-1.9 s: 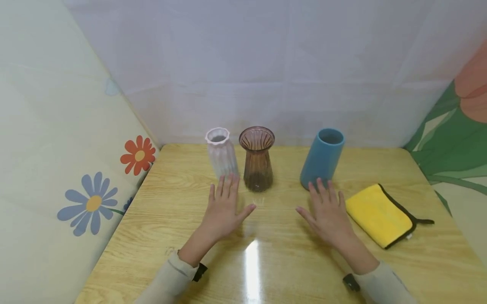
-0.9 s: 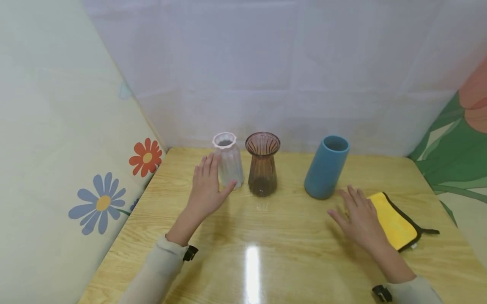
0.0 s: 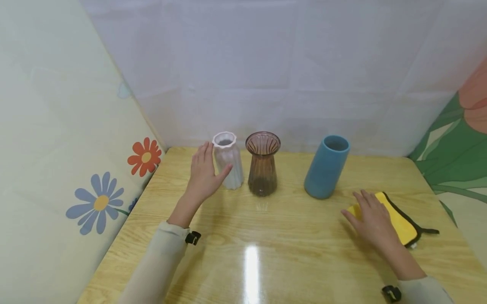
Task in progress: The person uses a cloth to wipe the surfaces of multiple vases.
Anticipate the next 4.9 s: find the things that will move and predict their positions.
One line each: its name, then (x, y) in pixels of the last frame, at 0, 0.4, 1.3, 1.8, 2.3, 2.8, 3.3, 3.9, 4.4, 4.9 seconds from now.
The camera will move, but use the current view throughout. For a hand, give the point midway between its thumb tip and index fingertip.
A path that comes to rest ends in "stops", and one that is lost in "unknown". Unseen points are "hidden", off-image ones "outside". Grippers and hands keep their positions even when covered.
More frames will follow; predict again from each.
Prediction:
white ribbed vase: (229, 160) (229, 160) (229, 160) (230, 162) (230, 161) (229, 162) (230, 164) (231, 167) (232, 170) (232, 173)
yellow cloth with black trim: (396, 220) (396, 220) (384, 225) (384, 225) (386, 226) (380, 223) (378, 217) (377, 212) (374, 210) (372, 209)
left hand: (213, 154) (213, 151) (214, 146) (215, 144) (217, 145) (216, 145) (216, 147) (217, 151) (217, 155) (218, 158)
right hand: (340, 201) (347, 205) (353, 209) (356, 211) (358, 215) (365, 207) (367, 200) (365, 194) (364, 190) (363, 189)

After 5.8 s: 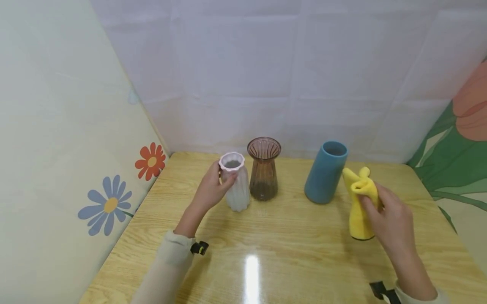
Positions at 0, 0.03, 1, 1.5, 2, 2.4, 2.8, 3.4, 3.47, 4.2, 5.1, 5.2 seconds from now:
white ribbed vase: (237, 182) (237, 182) (244, 190) (250, 193) (258, 197) (263, 199) (269, 202) (275, 203) stops
yellow cloth with black trim: (361, 204) (361, 204) (350, 203) (340, 201) (332, 201) (322, 200) (313, 199) (300, 202) (300, 202) (291, 203) (290, 215) (291, 218)
left hand: (223, 168) (223, 168) (233, 175) (239, 178) (247, 181) (254, 183) (259, 185) (266, 186) stops
right hand: (358, 189) (358, 189) (347, 189) (338, 188) (328, 188) (317, 188) (307, 187) (294, 190) (293, 191) (284, 196) (284, 207) (284, 209)

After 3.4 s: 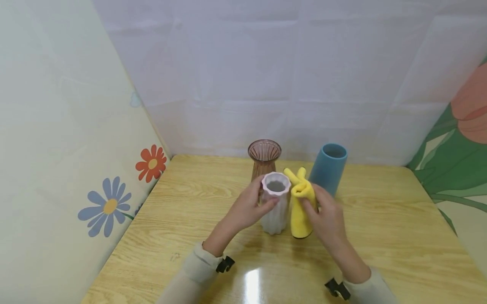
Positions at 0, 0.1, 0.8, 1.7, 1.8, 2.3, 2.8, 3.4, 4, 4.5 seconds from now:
yellow cloth with black trim: (301, 203) (300, 203) (292, 205) (291, 217) (291, 220) (293, 226) (296, 232) (297, 234) (308, 207) (298, 201)
right hand: (295, 192) (293, 192) (285, 198) (285, 209) (284, 211) (284, 218) (284, 223) (285, 229) (301, 197) (292, 192)

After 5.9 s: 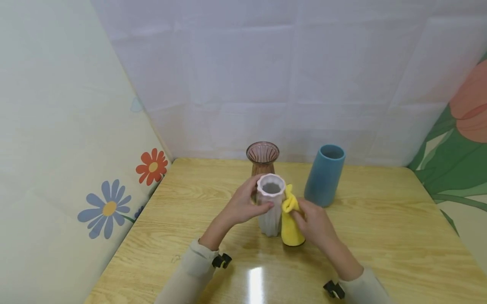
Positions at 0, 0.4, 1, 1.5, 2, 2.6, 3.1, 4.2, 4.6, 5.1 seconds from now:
yellow cloth with black trim: (291, 218) (291, 224) (292, 230) (294, 236) (299, 236) (302, 206) (292, 200) (289, 214) (289, 220) (289, 227)
right hand: (283, 209) (282, 214) (281, 222) (283, 228) (285, 225) (297, 196) (287, 193) (281, 207) (280, 213) (280, 220)

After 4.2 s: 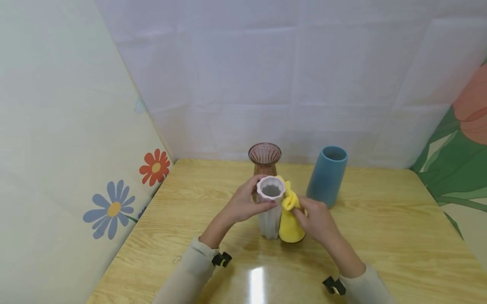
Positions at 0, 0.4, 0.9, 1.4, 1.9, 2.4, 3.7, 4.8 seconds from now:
yellow cloth with black trim: (291, 215) (291, 221) (291, 228) (292, 233) (294, 239) (305, 214) (290, 209) (289, 224)
right hand: (283, 207) (282, 213) (282, 221) (282, 227) (285, 232) (299, 204) (283, 204) (283, 218)

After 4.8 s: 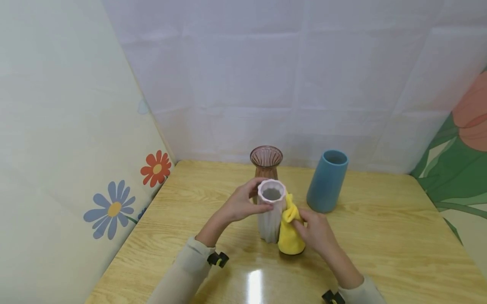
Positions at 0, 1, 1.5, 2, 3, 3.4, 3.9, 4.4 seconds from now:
yellow cloth with black trim: (290, 227) (292, 239) (294, 241) (298, 231) (292, 208) (290, 211) (290, 217) (290, 223)
right hand: (284, 220) (282, 230) (283, 232) (286, 220) (285, 199) (282, 204) (283, 210) (283, 216)

